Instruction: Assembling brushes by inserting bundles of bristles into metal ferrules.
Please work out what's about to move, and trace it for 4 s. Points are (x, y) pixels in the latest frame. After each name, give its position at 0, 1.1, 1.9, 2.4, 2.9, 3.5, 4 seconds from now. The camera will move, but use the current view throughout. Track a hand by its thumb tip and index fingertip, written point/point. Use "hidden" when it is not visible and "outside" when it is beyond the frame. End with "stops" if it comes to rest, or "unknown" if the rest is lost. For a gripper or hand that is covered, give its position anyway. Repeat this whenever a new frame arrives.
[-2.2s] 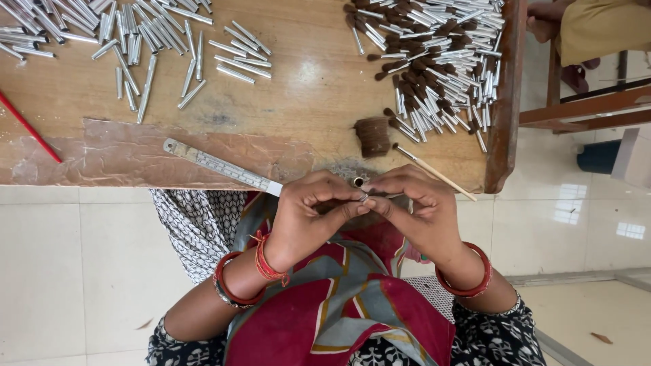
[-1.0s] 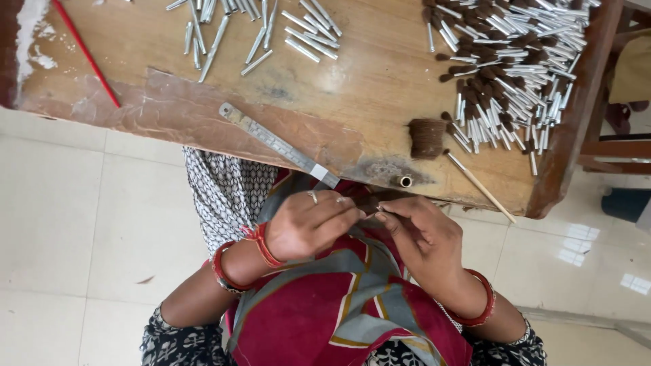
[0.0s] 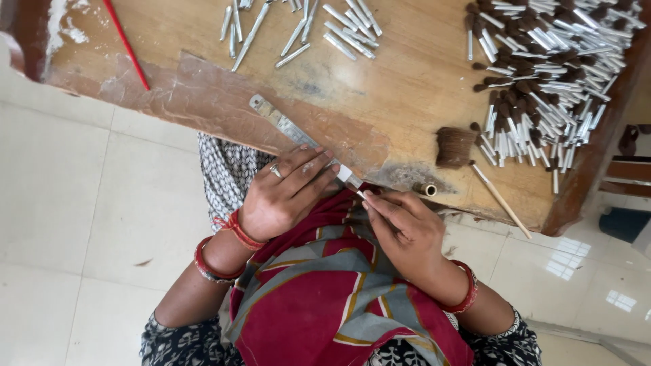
large bundle of brown bristles: (455, 147) (450, 162) (457, 160) (477, 148) stops
small tuft of brown bristles: hidden hidden hidden (437, 188) (433, 204) (428, 227) (447, 218)
left hand: (329, 187)/(335, 166) (443, 165)/(456, 149) (437, 179)/(455, 135) (453, 155)/(471, 106) (408, 206)/(410, 192) (419, 225)/(417, 225) (398, 205)/(396, 203)
right hand: (370, 206)/(370, 191) (466, 204)/(451, 182) (447, 199)/(447, 189) (444, 201)/(447, 186) (435, 210)/(439, 201) (421, 238)/(439, 210) (449, 226)/(454, 216)

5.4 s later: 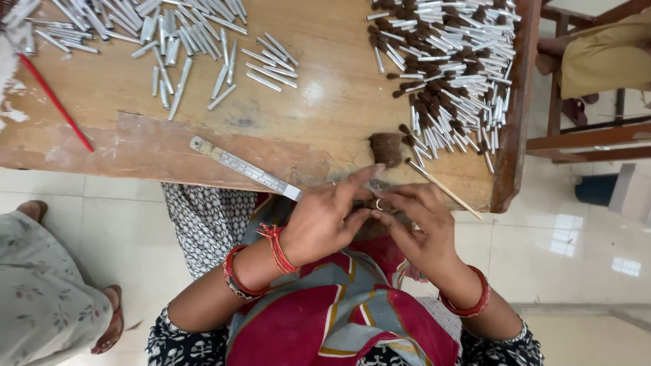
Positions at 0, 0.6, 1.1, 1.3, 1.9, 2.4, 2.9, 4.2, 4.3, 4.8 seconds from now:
small tuft of brown bristles: (377, 202) (379, 201) (381, 199) (379, 196) (377, 195) (384, 200) (376, 226) (361, 223) (368, 221) (380, 216)
bunch of silver ferrules: (200, 36) (200, 36) (200, 36) (200, 36) (200, 36) (200, 36) (200, 36) (200, 36) (200, 36) (183, 7)
left hand: (369, 214)/(375, 162) (348, 193)/(346, 173) (377, 213)/(369, 190) (376, 208)/(368, 190) (368, 207)/(368, 191) (374, 223)/(368, 203) (369, 228)/(374, 232) (356, 224)/(352, 225) (328, 195)/(325, 193) (193, 28)/(210, 15)
right hand: (383, 214)/(392, 188) (383, 206)/(387, 191) (385, 210)/(382, 188) (383, 208)/(382, 188) (377, 206)/(377, 186) (391, 205)/(389, 197) (390, 231)/(386, 222) (381, 229)/(371, 219) (385, 226)/(379, 214) (396, 217)/(394, 208)

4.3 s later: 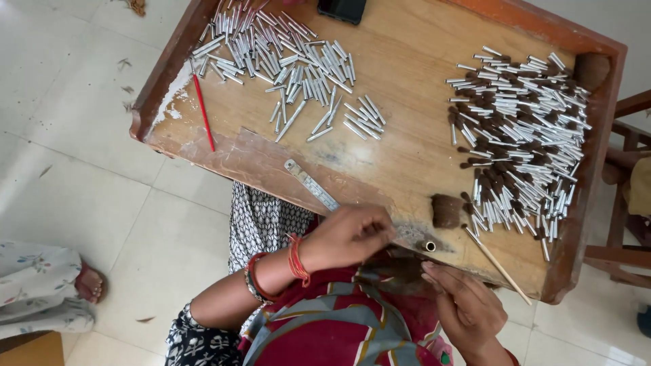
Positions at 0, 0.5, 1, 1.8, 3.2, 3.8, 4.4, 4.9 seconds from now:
small tuft of brown bristles: (419, 268) (430, 267) (430, 268) (430, 273) (435, 276) stops
silver metal ferrule: hidden hidden hidden (352, 150) (427, 276) (426, 275) (425, 270) (420, 267)
bunch of silver ferrules: (316, 84) (316, 72) (322, 87) (333, 115) stops
left hand: (390, 235)/(387, 233) (316, 87)/(332, 80) (341, 115)/(347, 109) (336, 150)/(347, 141) (416, 262)/(419, 253) (417, 266)/(418, 262) (412, 261)/(414, 257) (412, 264)/(411, 255)
right hand: (433, 277)/(432, 264) (445, 273)/(446, 263) (448, 274)/(446, 261) (449, 279)/(446, 267) (447, 286)/(450, 280) (435, 283)/(441, 274) (434, 283)/(437, 268) (428, 292)/(450, 258)

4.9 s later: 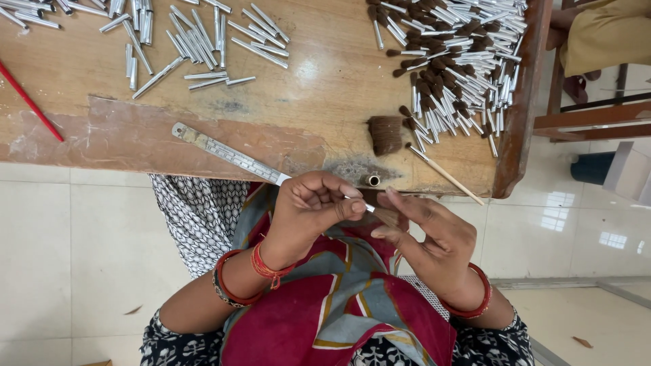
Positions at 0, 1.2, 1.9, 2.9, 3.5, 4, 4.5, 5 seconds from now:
small tuft of brown bristles: (381, 213) (386, 209) hidden (359, 163) (378, 202) (382, 205) (367, 207) (314, 201)
silver metal ferrule: (365, 205) (372, 206) (352, 173) (359, 170) (377, 203) (382, 207) (374, 205) (325, 205)
wooden-handled brush: (446, 174) (446, 174) (443, 191) (431, 195) (454, 176) stops
left hand: (356, 205)/(352, 195) (358, 209)/(356, 201) (350, 176)/(349, 169) (355, 185)/(356, 169) (373, 213)/(375, 202) (379, 218)/(378, 207) (364, 219)/(356, 198) (284, 206)/(279, 195)
right hand: (378, 230)/(394, 188) (374, 232)/(387, 198) (434, 186)/(437, 176) (421, 197)/(422, 189) (386, 209)/(387, 199) (391, 205)/(392, 202) (376, 214)/(377, 206) (336, 213)/(328, 199)

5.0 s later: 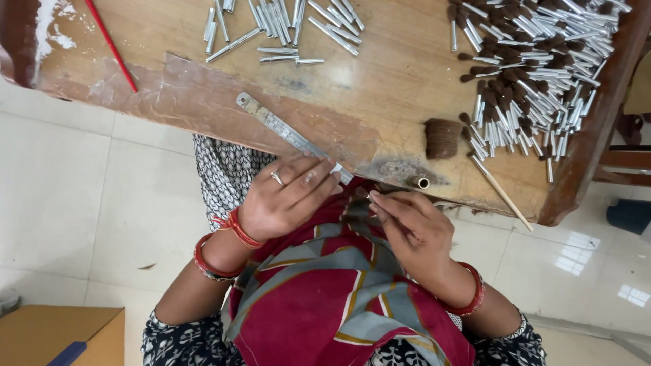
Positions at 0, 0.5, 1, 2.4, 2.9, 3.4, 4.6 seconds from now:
large bundle of brown bristles: (442, 138) (442, 138) (442, 138) (453, 155) (458, 152) (470, 140) (470, 140)
small tuft of brown bristles: (361, 192) (343, 181) (416, 167) hidden hidden hidden hidden
silver metal ferrule: (371, 198) (354, 189) (426, 178) hidden hidden hidden hidden
small tuft of brown bristles: hidden hidden hidden hidden hidden (439, 184) (429, 225)
left hand: (333, 191)/(334, 179) (320, 181)/(324, 162) (358, 184)/(355, 158) (438, 167)/(460, 134) (441, 167)/(461, 129) (447, 159)/(455, 114) (425, 230)/(423, 227)
right hand: (379, 208)/(376, 192) (362, 201)/(358, 186) (422, 194)/(429, 178) (448, 193)/(448, 181) (449, 198)/(448, 190) (445, 199)/(446, 182) (428, 233)/(438, 218)

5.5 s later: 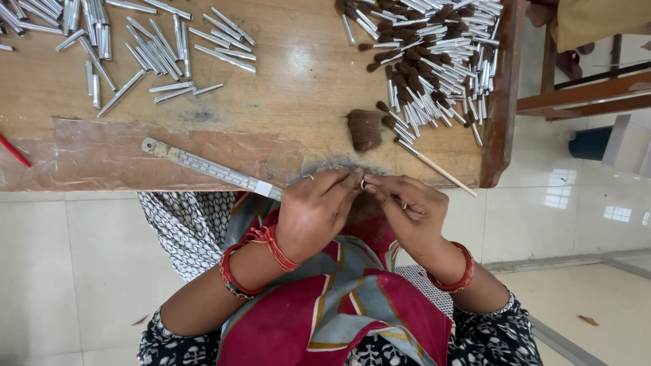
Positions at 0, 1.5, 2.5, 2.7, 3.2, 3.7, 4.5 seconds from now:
small tuft of brown bristles: (365, 183) (356, 178) (355, 178) (358, 178) (364, 210) (359, 207) (351, 213)
left hand: (353, 193)/(359, 172) (351, 196)/(342, 170) (347, 192)/(345, 175) (347, 191)/(345, 176) (353, 213)/(364, 212) (345, 210)/(346, 210) (327, 204)/(326, 204)
right hand: (376, 188)/(373, 177) (363, 185)/(361, 166) (358, 187)/(355, 169) (360, 180)/(359, 169) (375, 212)/(372, 202) (384, 206)/(378, 198) (365, 215)/(360, 205)

